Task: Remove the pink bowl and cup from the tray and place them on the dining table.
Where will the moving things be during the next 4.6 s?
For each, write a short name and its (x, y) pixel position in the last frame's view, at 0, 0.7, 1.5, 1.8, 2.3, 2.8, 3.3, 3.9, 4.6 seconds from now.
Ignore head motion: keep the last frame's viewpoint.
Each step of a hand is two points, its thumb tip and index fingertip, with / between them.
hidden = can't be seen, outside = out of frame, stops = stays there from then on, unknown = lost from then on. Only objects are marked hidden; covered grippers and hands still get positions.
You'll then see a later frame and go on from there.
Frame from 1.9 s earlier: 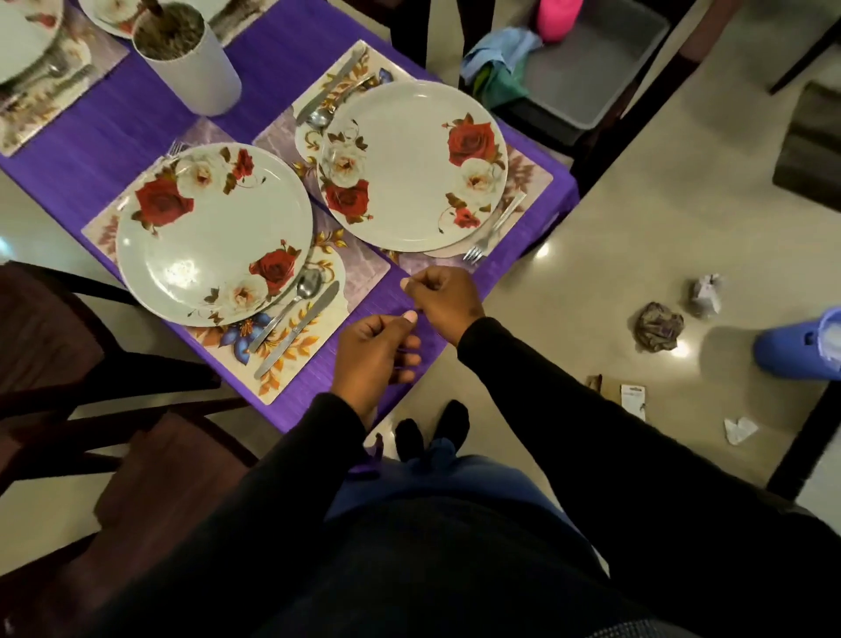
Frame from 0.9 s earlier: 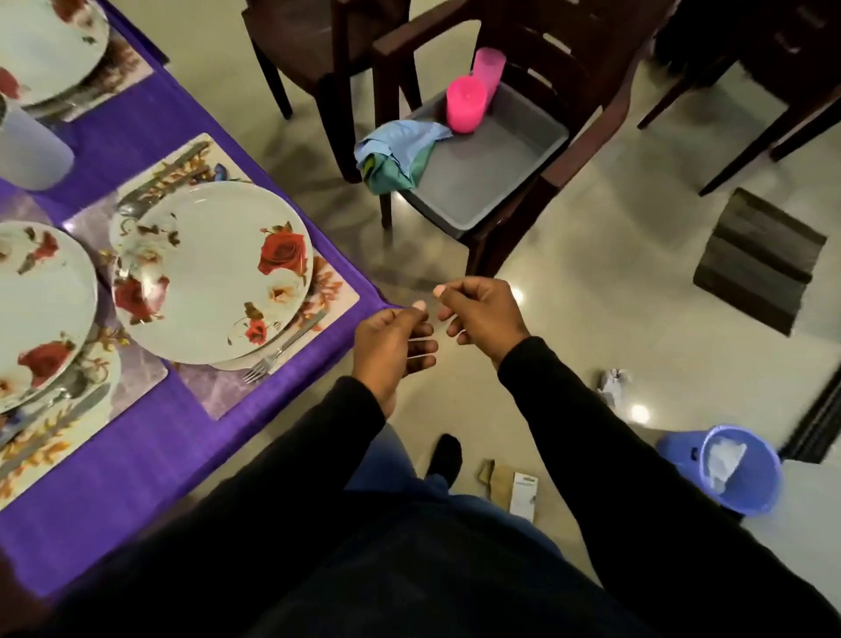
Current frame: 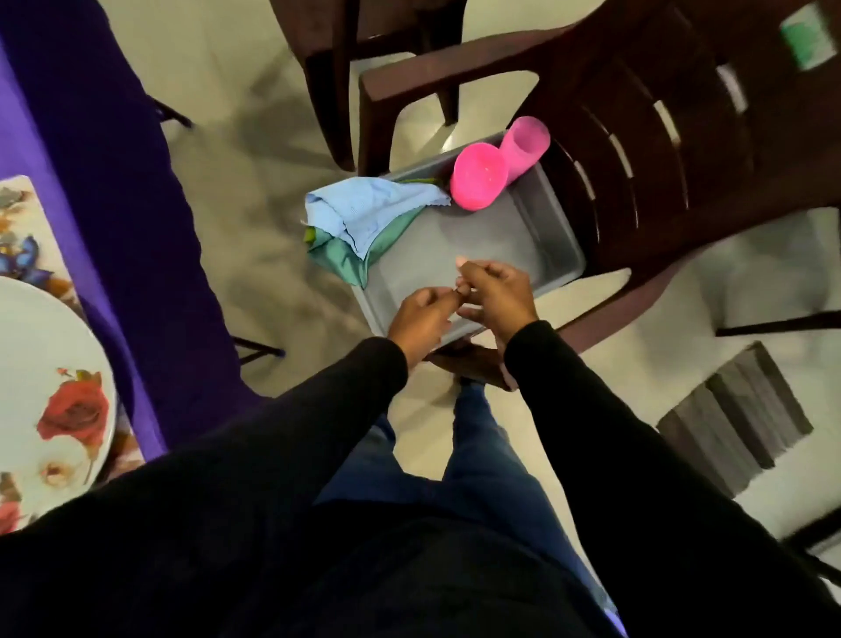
pink bowl: (478, 175) (476, 174) (437, 172) (290, 255) outside outside outside outside outside
left hand: (462, 287)/(463, 301) (483, 170)/(461, 188) (460, 192)/(409, 180) (256, 284)/(253, 278) outside outside outside outside outside
right hand: (457, 265)/(458, 276) (484, 177)/(488, 184) (471, 166)/(453, 150) (331, 232)/(320, 248) outside outside outside outside outside

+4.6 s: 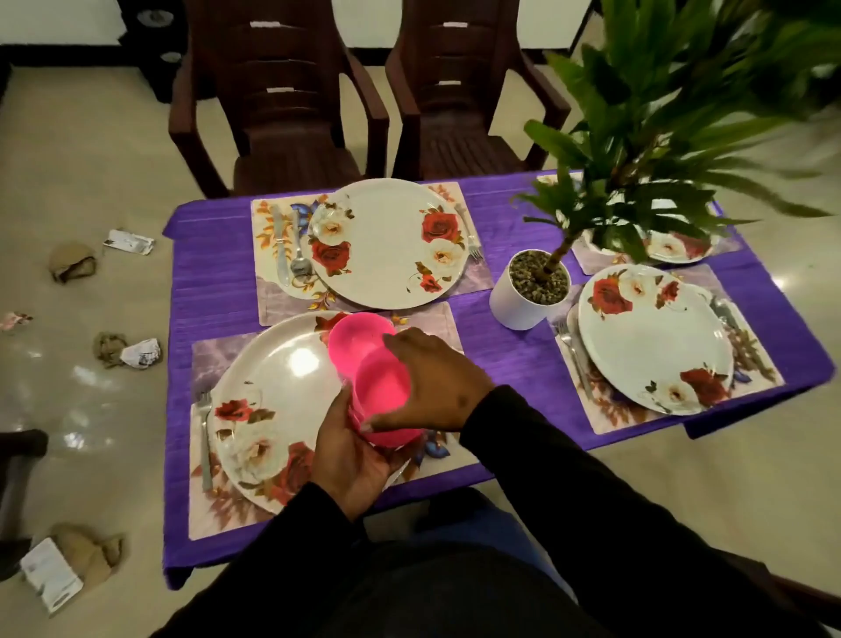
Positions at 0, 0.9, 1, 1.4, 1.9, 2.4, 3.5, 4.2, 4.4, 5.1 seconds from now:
pink bowl: (384, 389) (654, 346) (670, 334) (706, 283) (681, 290) (676, 288) hidden (682, 289) stops
pink bowl: hidden hidden hidden (674, 336) (708, 335) (711, 327) (811, 230) outside outside outside
left hand: (357, 380)/(393, 382) (645, 332)/(643, 346) (650, 326)/(656, 341) (660, 311)/(653, 330) (698, 316)/(685, 330) (702, 312)/(689, 325) (796, 225)/(766, 237) outside outside outside
right hand: (366, 425)/(383, 335) (685, 377)/(657, 296) (698, 361)/(671, 293) (708, 311)/(721, 247) (696, 318)/(687, 254) (692, 316)/(681, 257) (834, 257)/(825, 183) outside outside outside

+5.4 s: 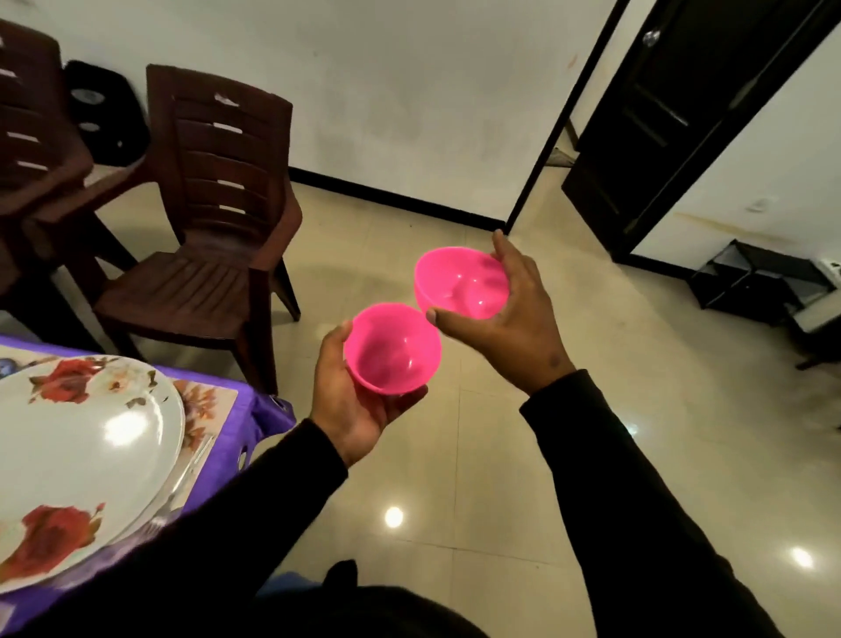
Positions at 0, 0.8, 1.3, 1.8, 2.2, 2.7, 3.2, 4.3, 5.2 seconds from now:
pink bowl: (461, 284) (331, 164) (131, 225) (10, 370) outside outside outside stops
pink bowl: (392, 347) (308, 229) (190, 318) (148, 407) (70, 429) (73, 425) (48, 416) outside outside
left hand: (354, 324)/(391, 331) (287, 194)/(309, 211) (142, 298)/(169, 288) (112, 427)/(118, 417) (40, 446)/(47, 449) (76, 437)/(66, 437) (44, 421)/(30, 419) outside outside
right hand: (426, 317)/(498, 233) (326, 155)/(334, 135) (144, 204)/(87, 187) (42, 360)/outside outside outside outside outside outside

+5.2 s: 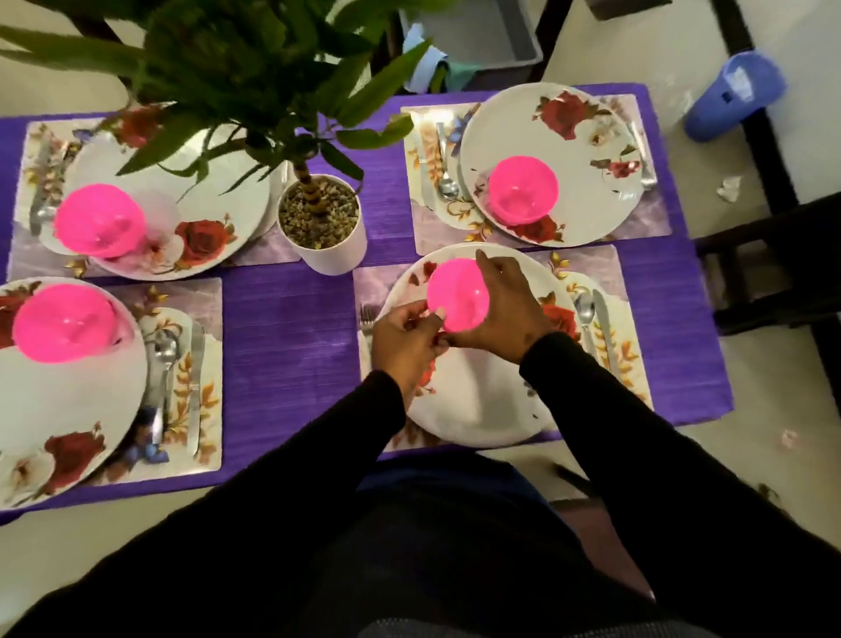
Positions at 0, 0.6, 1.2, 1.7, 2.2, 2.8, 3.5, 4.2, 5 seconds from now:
pink bowl: (457, 295) (516, 293) (512, 286) (523, 287) stops
left hand: (443, 314)/(440, 306) (500, 307)/(496, 301) (502, 302)/(494, 297) (542, 284)/(530, 283) (737, 280)/(729, 278) outside outside outside outside
right hand: (438, 341)/(479, 253) (518, 328)/(531, 251) (520, 322)/(529, 248) (591, 249)/(592, 229) (751, 248)/(745, 251) outside outside outside outside

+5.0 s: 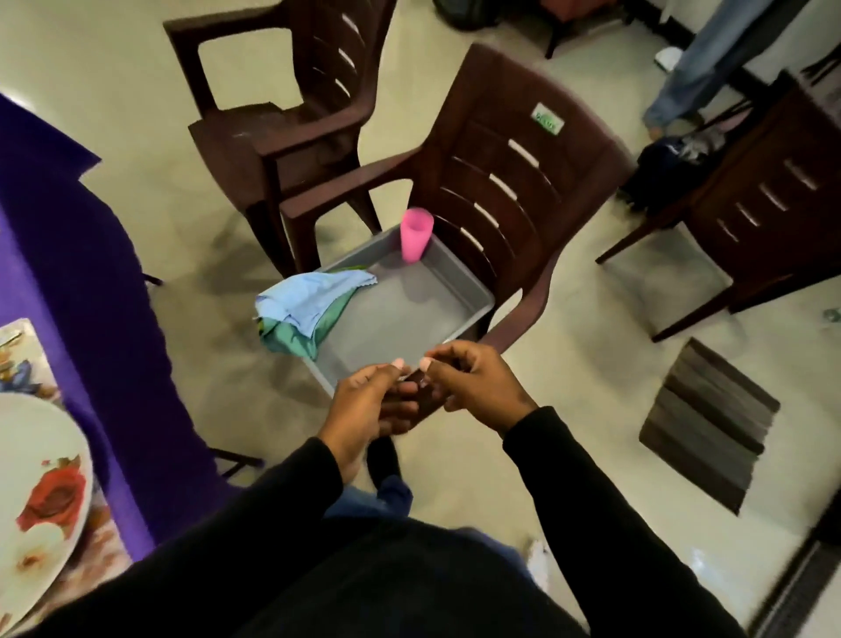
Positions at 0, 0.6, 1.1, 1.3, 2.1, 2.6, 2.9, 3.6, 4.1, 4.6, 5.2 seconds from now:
pink cup: (415, 233) (415, 233) (416, 236) (419, 244) (256, 295) outside outside outside outside outside outside
left hand: (398, 363)/(414, 373) (433, 209)/(434, 217) (420, 245)/(423, 253) (422, 249)/(413, 267) (299, 281)/(204, 268) outside outside outside outside outside outside
right hand: (423, 361)/(426, 363) (421, 211)/(422, 237) (412, 235)/(417, 244) (433, 249)/(428, 254) (277, 278)/(293, 289) outside outside outside outside outside outside

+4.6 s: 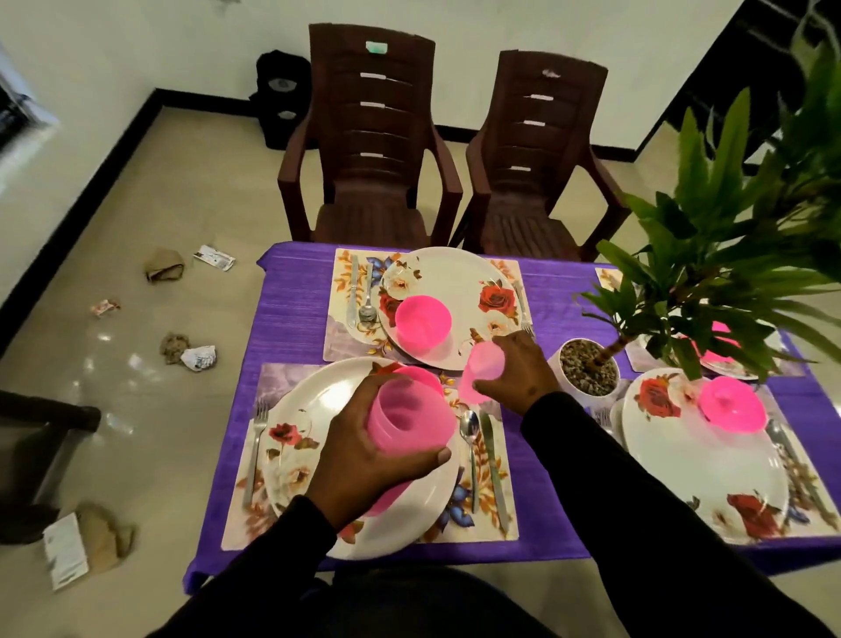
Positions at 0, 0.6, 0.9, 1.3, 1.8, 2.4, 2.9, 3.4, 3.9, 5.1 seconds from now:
pink cup: (410, 420) (413, 404) (432, 402) (437, 399) (537, 447) outside outside outside outside outside
stack of pink cups: hidden hidden hidden hidden hidden hidden (807, 449) outside outside outside
left hand: (451, 454)/(414, 378) (454, 442)/(408, 356) (467, 436)/(422, 353) (470, 432)/(426, 349) (545, 490)/(521, 410) (821, 493)/(732, 417) outside/(794, 413) outside outside outside
right hand: (474, 385)/(493, 345) (460, 386)/(482, 349) (459, 385)/(485, 348) (425, 339)/(436, 334) (503, 434)/(524, 406) (816, 455)/(777, 395) outside outside (824, 401)/(814, 359) (832, 371)/(839, 324)

